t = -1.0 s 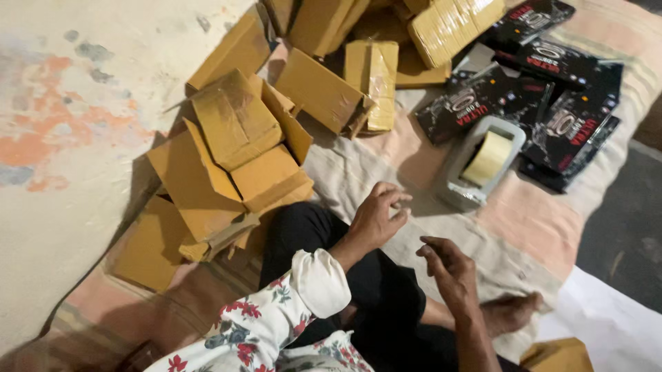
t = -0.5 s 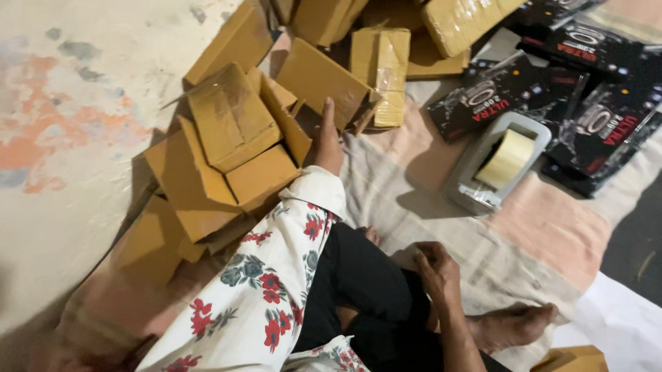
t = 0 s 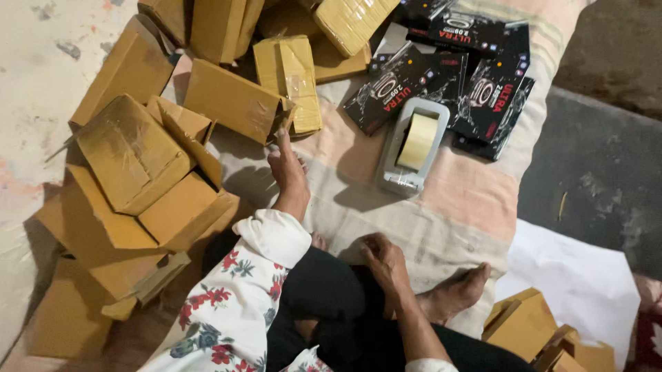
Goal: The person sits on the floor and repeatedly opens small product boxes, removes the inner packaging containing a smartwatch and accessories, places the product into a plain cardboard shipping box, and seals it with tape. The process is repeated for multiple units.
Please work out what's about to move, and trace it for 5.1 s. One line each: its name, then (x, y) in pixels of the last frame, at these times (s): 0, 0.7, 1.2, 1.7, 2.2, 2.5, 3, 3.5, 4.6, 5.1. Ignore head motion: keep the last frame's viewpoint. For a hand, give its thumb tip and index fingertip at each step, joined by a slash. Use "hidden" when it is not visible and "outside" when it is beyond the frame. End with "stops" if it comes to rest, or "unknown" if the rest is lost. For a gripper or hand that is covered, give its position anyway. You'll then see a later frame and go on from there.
black smartwatch box lid: (386, 90) (400, 86) (369, 217) (363, 218) (367, 206) (366, 206) (360, 203) (363, 203) (396, 201) (370, 182)
white box tray with smartwatch and accessories: hidden hidden hidden hidden hidden (360, 213) (359, 221) (362, 221) (370, 221) (373, 225)
left hand: (281, 134)/(287, 146) (386, 132)/(376, 76) (369, 238)/(354, 223) (366, 219)/(349, 221) (367, 215)/(353, 216) (363, 209)/(350, 196) (351, 208)/(356, 207) (355, 211)/(355, 200) (366, 209)/(353, 176) (351, 197)/(332, 159)
right hand: (363, 245)/(365, 237) (362, 245)/(361, 240) (385, 238)/(376, 224) (367, 236)/(359, 230) (363, 232)/(359, 223) (358, 235)/(360, 219) (381, 226)/(369, 230) (382, 226)/(385, 216) (391, 235)/(370, 212) (377, 227)/(377, 217)

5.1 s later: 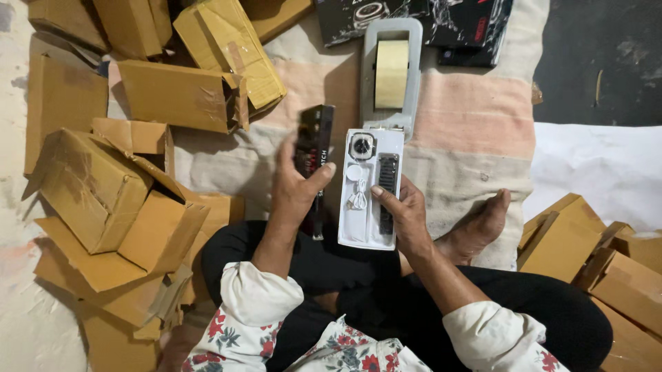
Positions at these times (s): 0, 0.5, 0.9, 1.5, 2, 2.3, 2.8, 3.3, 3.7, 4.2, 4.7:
black smartwatch box lid: (314, 165) (311, 144) stops
white box tray with smartwatch and accessories: (370, 188) (402, 161) (379, 163) (371, 173) (372, 173) (377, 178) (386, 184) (379, 164) (378, 157) (380, 155) (386, 172)
left hand: (332, 168)/(304, 130) (358, 180)/(364, 178) (332, 150)/(335, 152) (306, 127)/(330, 140) (307, 128)/(332, 142) (325, 135)/(333, 156) (339, 144)/(342, 168) (313, 139)/(329, 153) (310, 138)/(327, 155) (308, 136)/(324, 156) (331, 139)/(338, 167)
right hand: (374, 189)/(373, 177) (399, 180)/(406, 164) (457, 161)/(451, 152) (418, 174)/(427, 160) (440, 168)/(422, 164) (422, 161)/(416, 165) (357, 189)/(408, 140) (355, 202)/(399, 151) (334, 222)/(362, 173) (332, 226)/(360, 181) (337, 218)/(368, 162)

